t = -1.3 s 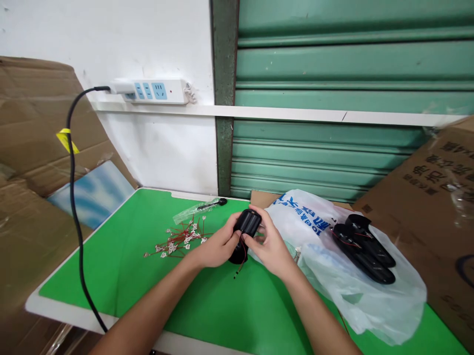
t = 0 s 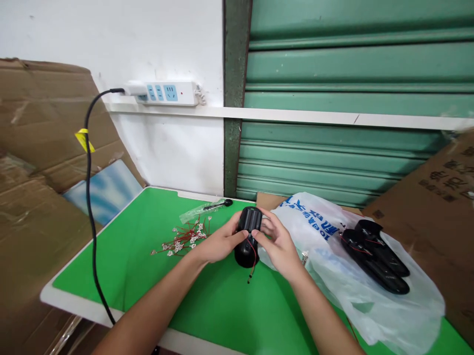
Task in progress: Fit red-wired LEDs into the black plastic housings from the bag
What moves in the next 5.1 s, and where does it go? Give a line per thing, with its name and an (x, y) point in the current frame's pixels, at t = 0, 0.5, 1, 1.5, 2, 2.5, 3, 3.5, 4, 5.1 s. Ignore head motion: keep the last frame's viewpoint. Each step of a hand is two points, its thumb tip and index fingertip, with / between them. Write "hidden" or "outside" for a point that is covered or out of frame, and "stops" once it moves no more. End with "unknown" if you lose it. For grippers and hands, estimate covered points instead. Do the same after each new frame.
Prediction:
black plastic housing: (248, 236) (190, 190) (179, 192) (220, 219) (235, 234) stops
left hand: (252, 231)/(256, 213) (185, 188)/(193, 177) (162, 184)/(184, 176) (223, 204)/(236, 211) (244, 216)/(250, 228) (235, 220)/(243, 227) (236, 219)/(240, 226) (238, 221)/(238, 227) (237, 220)/(239, 227) (241, 229)/(244, 217)
right hand: (252, 229)/(255, 210) (209, 249)/(206, 251) (189, 229)/(188, 231) (251, 214)/(253, 214) (257, 218)/(256, 221) (250, 224)/(247, 227) (248, 225)/(244, 227) (247, 226)/(243, 229) (245, 227)/(241, 230) (246, 231)/(238, 222)

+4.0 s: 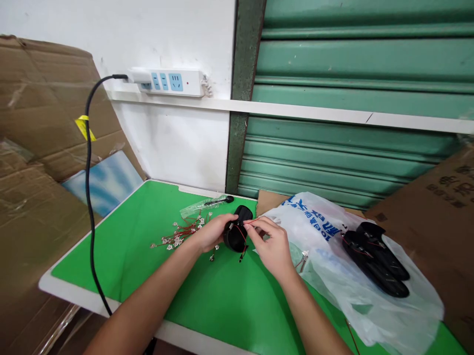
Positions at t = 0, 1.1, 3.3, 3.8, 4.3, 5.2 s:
black plastic housing: (374, 265) (374, 265) (363, 241) (321, 225) (279, 209) (242, 230)
left hand: (239, 217)/(240, 224) (243, 226)/(246, 214) unknown
right hand: (247, 224)/(243, 228) (248, 228)/(240, 219) (358, 237)/(371, 228) unknown

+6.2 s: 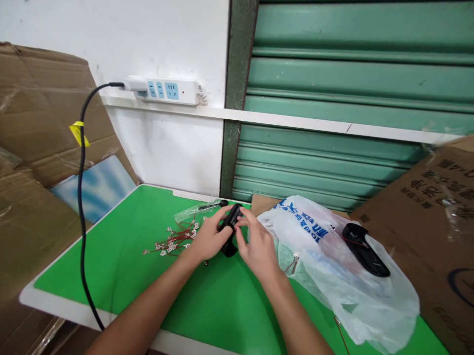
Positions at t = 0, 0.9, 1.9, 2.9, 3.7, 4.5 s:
black plastic housing: (230, 229) (230, 227) (239, 231) (239, 229) (237, 229) (209, 205)
left hand: (229, 228)/(236, 208) (230, 230)/(234, 208) (236, 227)/(241, 209) (237, 227)/(242, 211) (235, 225)/(240, 210) (208, 203)/(219, 199)
right hand: (239, 227)/(240, 208) (241, 228)/(233, 220) (243, 226)/(245, 200) (239, 230)/(245, 208) (236, 229)/(244, 207) (250, 219)/(251, 210)

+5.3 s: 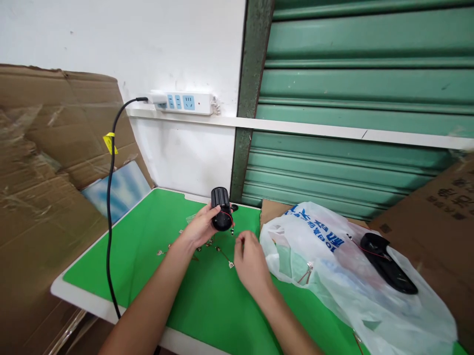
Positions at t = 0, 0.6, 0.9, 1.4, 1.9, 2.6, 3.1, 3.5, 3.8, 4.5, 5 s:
black plastic housing: (221, 209) (241, 230) stops
red-wired LED: (227, 259) (255, 225) (252, 226) (250, 227) (248, 227) (247, 227) stops
left hand: (222, 207)/(225, 202) (241, 222)/(245, 221) (242, 221)/(246, 225) (244, 218)/(249, 227) (243, 219)/(248, 228) (237, 217)/(250, 230) (237, 221)/(250, 230) (237, 222)/(249, 230) (238, 221)/(248, 227) (241, 227)/(247, 227) (240, 225)/(247, 227)
right hand: (240, 238)/(236, 242) (256, 225)/(255, 222) (252, 227)/(249, 226) (251, 228)/(247, 228) (251, 229)/(245, 230) (250, 229)/(244, 228) (250, 229)/(244, 229) (250, 231)/(243, 228) (249, 230)/(242, 228) (250, 231)/(248, 231) (251, 230)/(247, 232)

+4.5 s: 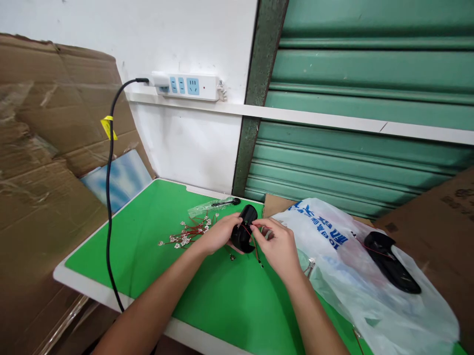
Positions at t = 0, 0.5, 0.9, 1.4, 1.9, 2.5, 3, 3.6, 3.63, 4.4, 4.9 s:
black plastic housing: (244, 229) (244, 228) (244, 228) (243, 239) (249, 242) (249, 242) (250, 240) (251, 243) (251, 243) (249, 244) (247, 244)
left hand: (245, 221)/(251, 222) (244, 220)/(250, 221) (244, 219)/(248, 223) (245, 227)/(242, 237) (251, 225)/(252, 228) (247, 233)/(249, 236) (249, 232)/(250, 237) stops
right hand: (254, 226)/(251, 226) (255, 225)/(251, 227) (254, 225)/(250, 226) (257, 222)/(254, 223) (254, 222)/(251, 223) (252, 230)/(251, 240) (255, 231)/(258, 244) stops

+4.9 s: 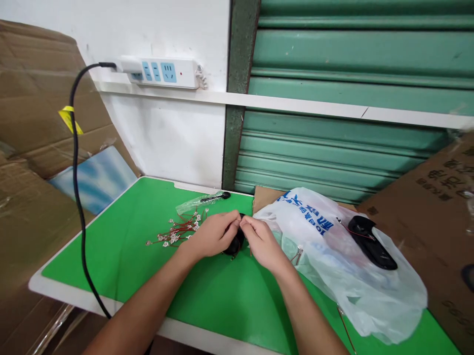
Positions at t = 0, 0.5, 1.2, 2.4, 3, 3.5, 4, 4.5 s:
black plastic housing: (236, 237) (238, 238) (238, 238) (236, 234) (230, 221) (228, 225) stops
left hand: (240, 223)/(237, 231) (240, 225)/(236, 231) (242, 221)/(238, 230) (240, 226)/(234, 208) (237, 210)/(236, 201) (234, 212)/(237, 202) stops
right hand: (242, 221)/(246, 235) (242, 222)/(246, 235) (242, 220)/(246, 234) (248, 220)/(247, 229) (246, 216)/(241, 215) (247, 217)/(239, 215) (241, 224)/(230, 220) (242, 225)/(234, 225)

